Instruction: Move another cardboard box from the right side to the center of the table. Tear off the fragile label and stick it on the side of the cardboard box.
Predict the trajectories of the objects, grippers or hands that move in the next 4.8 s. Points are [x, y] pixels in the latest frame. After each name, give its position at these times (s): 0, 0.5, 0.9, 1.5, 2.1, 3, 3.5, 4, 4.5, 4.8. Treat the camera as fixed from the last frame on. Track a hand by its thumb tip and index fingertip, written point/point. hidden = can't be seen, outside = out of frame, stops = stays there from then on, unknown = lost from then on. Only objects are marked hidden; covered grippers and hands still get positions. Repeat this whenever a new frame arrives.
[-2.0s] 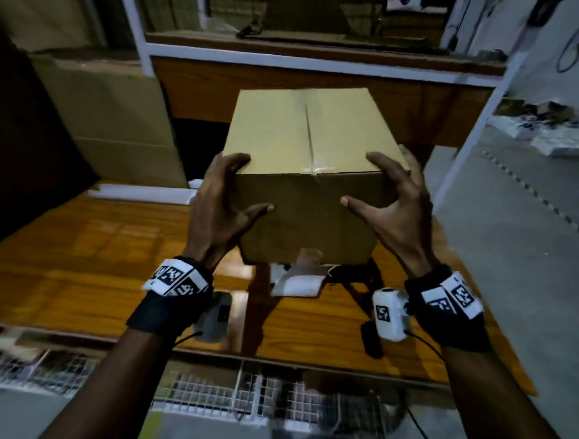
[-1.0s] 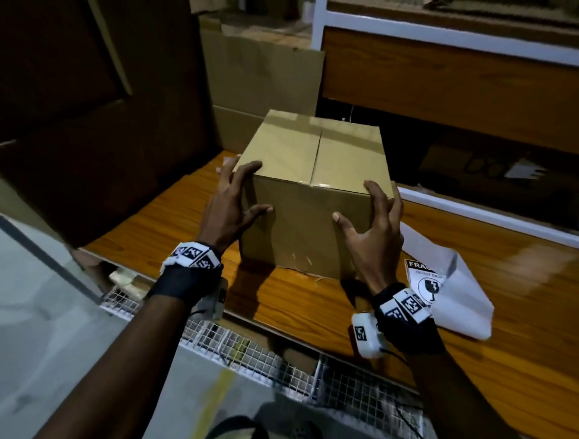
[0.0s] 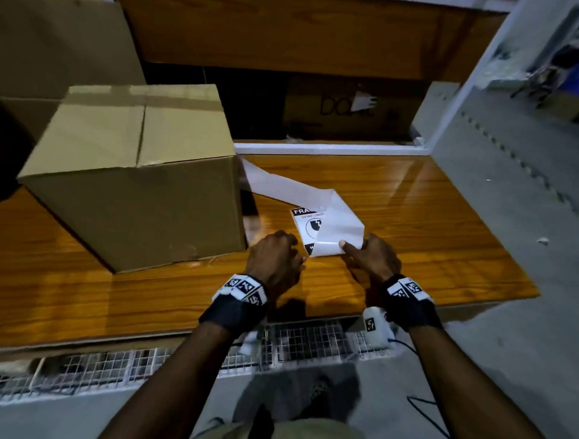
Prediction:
black and white fragile label: [309, 228] [323, 234] [334, 238] [345, 226] [354, 230] [347, 239] [381, 243] [419, 247] [394, 234] [368, 247]
white backing paper strip: [330, 213] [340, 202] [332, 191] [338, 185] [342, 187] [346, 201] [335, 205] stops
left hand: [306, 256]/[298, 246] [334, 228]/[326, 219] [329, 195]/[317, 183] [331, 189]/[333, 192] [342, 194]/[342, 198] [333, 200]/[332, 204] [326, 195]/[316, 195] [319, 195]/[310, 197] [400, 198]/[392, 201] [378, 225]/[373, 226]
right hand: [342, 240]/[356, 242] [364, 195]/[380, 168] [368, 189]/[384, 168] [371, 188]/[394, 161] [353, 205]/[352, 192] [378, 223]/[373, 219] unknown

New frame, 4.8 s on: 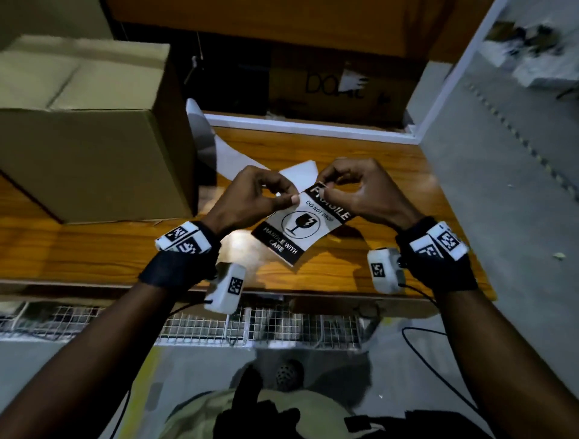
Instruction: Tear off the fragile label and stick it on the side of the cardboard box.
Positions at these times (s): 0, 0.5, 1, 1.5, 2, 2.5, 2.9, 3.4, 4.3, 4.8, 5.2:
black and white fragile label: [301, 224] [116, 260] [4, 291] [18, 210] [9, 171] [17, 173] [19, 171] [34, 167] [23, 167] [25, 165] [15, 163]
left hand: [297, 197]/[294, 198] [71, 252]/[75, 254] outside outside outside outside outside outside outside outside outside
right hand: [322, 189]/[319, 184] [168, 241]/[182, 213] [38, 273]/[36, 269] [46, 194]/[53, 187] [44, 160]/[47, 152] [55, 163]/[61, 156] [55, 162]/[62, 158] [64, 159]/[73, 154] [57, 157]/[60, 151] [57, 155]/[66, 152] [14, 130]/[44, 114]

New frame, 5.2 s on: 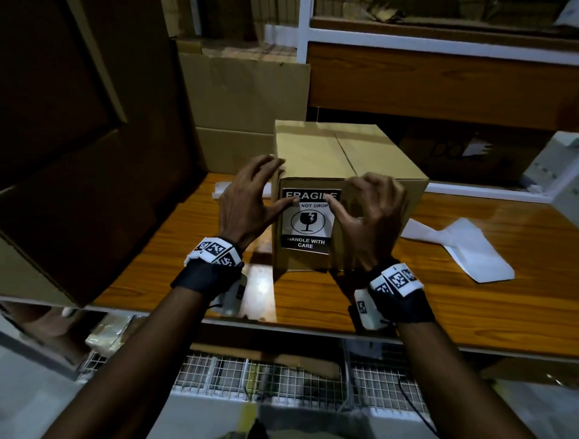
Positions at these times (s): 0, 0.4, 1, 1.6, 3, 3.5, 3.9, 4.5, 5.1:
small taped cardboard box: [344, 188] [344, 188] [344, 188] [344, 188] [344, 188] [344, 188] [344, 188] [337, 182] [247, 188]
black and white fragile label: [308, 220] [308, 219] [306, 208] [306, 208] [306, 208] [306, 208] [306, 208] [306, 201] [202, 213]
left hand: [297, 199]/[279, 161] [292, 182]/[290, 162] [294, 244]/[285, 171] [296, 226]/[280, 168] [289, 175]/[290, 160] [298, 215]/[291, 159] [292, 211]/[291, 160] [295, 187]/[286, 149] [186, 199]/[170, 165]
right hand: [330, 195]/[353, 182] [329, 184]/[337, 170] [325, 242]/[345, 175] [317, 228]/[340, 171] [323, 174]/[348, 165] [311, 220]/[334, 166] [331, 211]/[352, 160] [371, 190]/[389, 150] [275, 193]/[287, 158]

